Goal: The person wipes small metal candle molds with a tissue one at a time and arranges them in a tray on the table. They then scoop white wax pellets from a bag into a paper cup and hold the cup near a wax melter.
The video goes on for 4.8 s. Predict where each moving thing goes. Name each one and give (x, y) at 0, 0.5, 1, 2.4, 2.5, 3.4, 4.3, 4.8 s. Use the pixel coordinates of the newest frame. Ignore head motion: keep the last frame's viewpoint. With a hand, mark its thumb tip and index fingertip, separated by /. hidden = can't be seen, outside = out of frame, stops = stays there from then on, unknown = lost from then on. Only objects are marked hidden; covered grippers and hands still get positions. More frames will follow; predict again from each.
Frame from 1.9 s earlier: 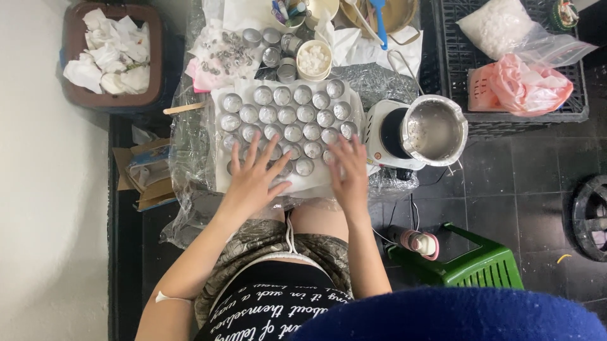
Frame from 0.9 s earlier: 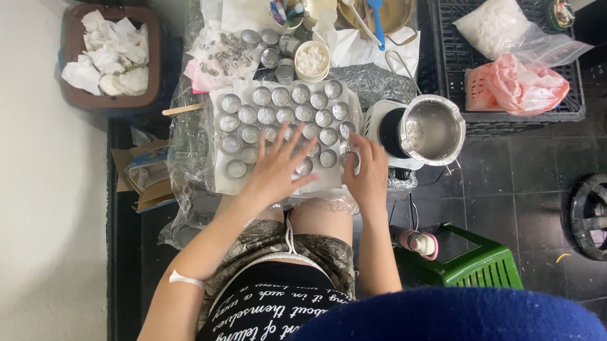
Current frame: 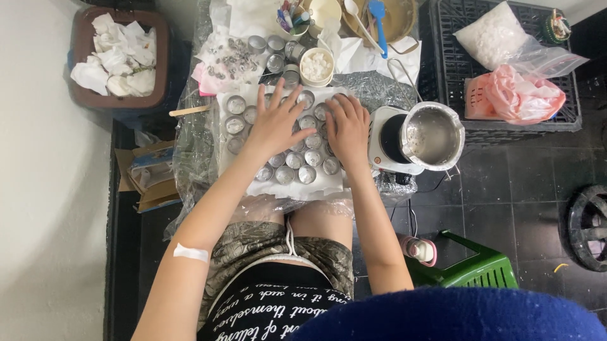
left hand: (313, 132)/(303, 102) (284, 127)/(276, 105) (307, 154)/(309, 143) (299, 153)/(300, 143) (296, 151)/(297, 142) (269, 170)/(265, 162) (255, 164)/(252, 160) (253, 162)/(251, 162)
right hand: (328, 115)/(330, 101) (342, 113)/(339, 106) (319, 139)/(330, 134) (318, 134)/(320, 130) (320, 131)/(321, 128) (278, 154)/(282, 149) (273, 152)/(268, 149) (272, 153)/(268, 154)

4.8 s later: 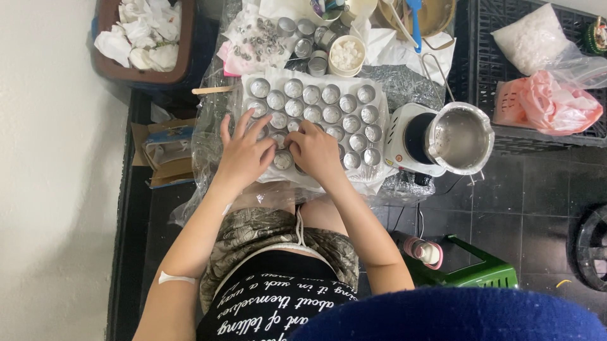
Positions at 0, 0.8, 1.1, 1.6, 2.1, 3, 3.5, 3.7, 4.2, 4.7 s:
left hand: (272, 150)/(270, 150) (275, 157)/(273, 149) (279, 159)/(278, 146) (252, 151)/(251, 147) (251, 157)/(252, 156) (262, 142)/(258, 133) (255, 143)/(256, 133) (256, 139)/(256, 132) (253, 120)/(251, 113) (253, 125)/(252, 122)
right hand: (292, 142)/(289, 144) (287, 155)/(290, 145) (288, 153)/(292, 145) (302, 140)/(298, 136) (282, 156)/(274, 150) (304, 147)/(296, 139) (272, 144)/(269, 137) (275, 144)/(268, 135) (275, 130)/(268, 117) (308, 124)/(297, 99)

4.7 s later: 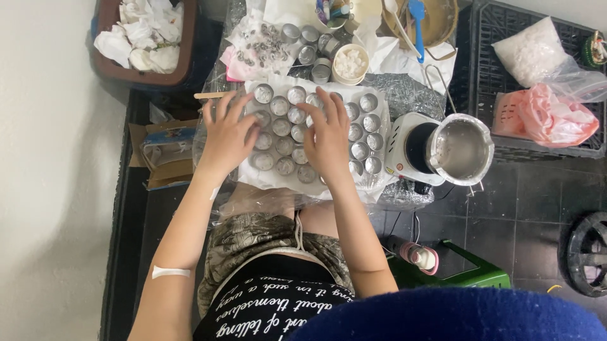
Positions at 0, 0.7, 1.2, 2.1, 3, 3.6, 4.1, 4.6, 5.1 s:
left hand: (256, 131)/(255, 127) (268, 121)/(261, 93) (292, 130)/(289, 101) (327, 188)/(330, 145) (326, 176)/(324, 134) (322, 172)/(322, 135) (323, 174)/(323, 134) (305, 137)/(302, 95) (306, 151)/(304, 107)
right hand: (311, 131)/(300, 106) (365, 132)/(369, 112) (356, 132)/(363, 113) (337, 153)/(346, 132) (327, 153)/(343, 124) (326, 152)/(340, 126) (331, 152)/(345, 123) (330, 131)/(343, 107) (303, 141)/(321, 106)

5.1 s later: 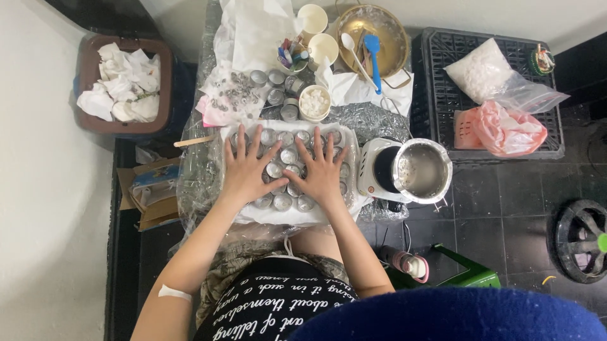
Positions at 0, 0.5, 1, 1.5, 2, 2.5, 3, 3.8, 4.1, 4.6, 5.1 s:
small clear cup of wax: (314, 101) (314, 101) (314, 101) (314, 101) (314, 101) (314, 101) (314, 101) (314, 101) (315, 105) (327, 101) (348, 85)
left hand: (288, 182)/(281, 142) (287, 182)/(281, 143) (281, 175)/(272, 141) (289, 218)/(296, 196) (297, 221)/(303, 196) (339, 222)/(343, 180) (309, 192)/(316, 171) (294, 176)/(295, 159) (300, 137)/(302, 120) (311, 132)/(311, 110) (314, 119)/(312, 91)
right hand: (284, 172)/(297, 138) (285, 172)/(299, 138) (318, 171)/(321, 156) (306, 215)/(309, 198) (313, 197)/(312, 190) (341, 176)/(323, 152) (348, 170)/(317, 158) (329, 175)/(333, 154) (313, 123)/(317, 87) (323, 118)/(334, 82) (336, 102)/(355, 68)

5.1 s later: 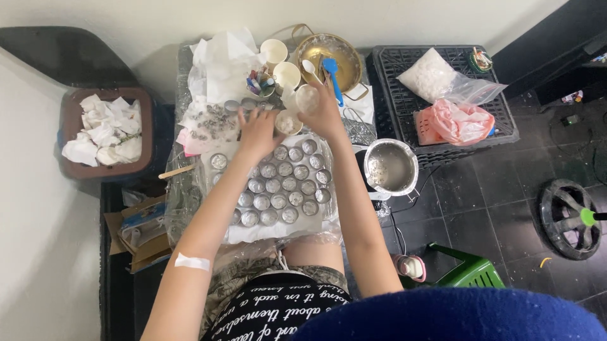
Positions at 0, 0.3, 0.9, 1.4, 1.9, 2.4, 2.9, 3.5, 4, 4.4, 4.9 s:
paper cup with wax pellets: (288, 123) (291, 123) (236, 121) (248, 136) (311, 169) (369, 179) (412, 173) (421, 176) (420, 173) (421, 176) (425, 179)
small clear cup of wax: (307, 99) (313, 101) (282, 121) stops
steel wax melting pot: (391, 167) (391, 167) (391, 167) (391, 167) (395, 165) (408, 170) (458, 173) stops
left hand: (283, 136)/(276, 111) (294, 138)/(285, 102) (252, 132)/(226, 105) (260, 150)/(234, 116) (306, 183)/(289, 147) (347, 195)/(358, 150) (405, 191)/(399, 138) (396, 186)/(406, 134) (363, 156)/(371, 136) (354, 154)/(360, 138) (347, 162)/(357, 148)
right hand: (299, 117)/(311, 84) (303, 115)/(319, 83) (279, 134)/(282, 104) (289, 140)/(296, 112) (381, 179)/(422, 161) (370, 199)/(400, 155) (377, 177)/(395, 160) (386, 186)/(404, 157) (391, 189)/(416, 159) (399, 185)/(418, 154) (406, 185)/(426, 158)

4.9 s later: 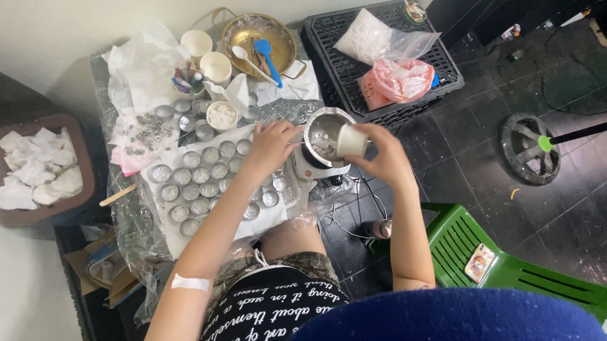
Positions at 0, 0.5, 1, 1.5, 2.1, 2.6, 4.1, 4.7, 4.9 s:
paper cup with wax pellets: (352, 141) (360, 131) (362, 135) (329, 128) (324, 128) (319, 126) (298, 114) stops
left hand: (295, 145)/(300, 128) (296, 153)/(298, 137) (303, 153)/(299, 125) (331, 155)/(315, 116) (325, 154)/(304, 110) (320, 151)/(298, 107) (305, 141)/(279, 99) stops
right hand: (352, 152)/(363, 121) (353, 148)/(367, 117) (353, 152)/(376, 125) (360, 158)/(378, 141) (343, 179)/(349, 177) (344, 166)/(350, 162) (299, 178)/(306, 161) (315, 184)/(316, 182) (335, 184)/(334, 183)

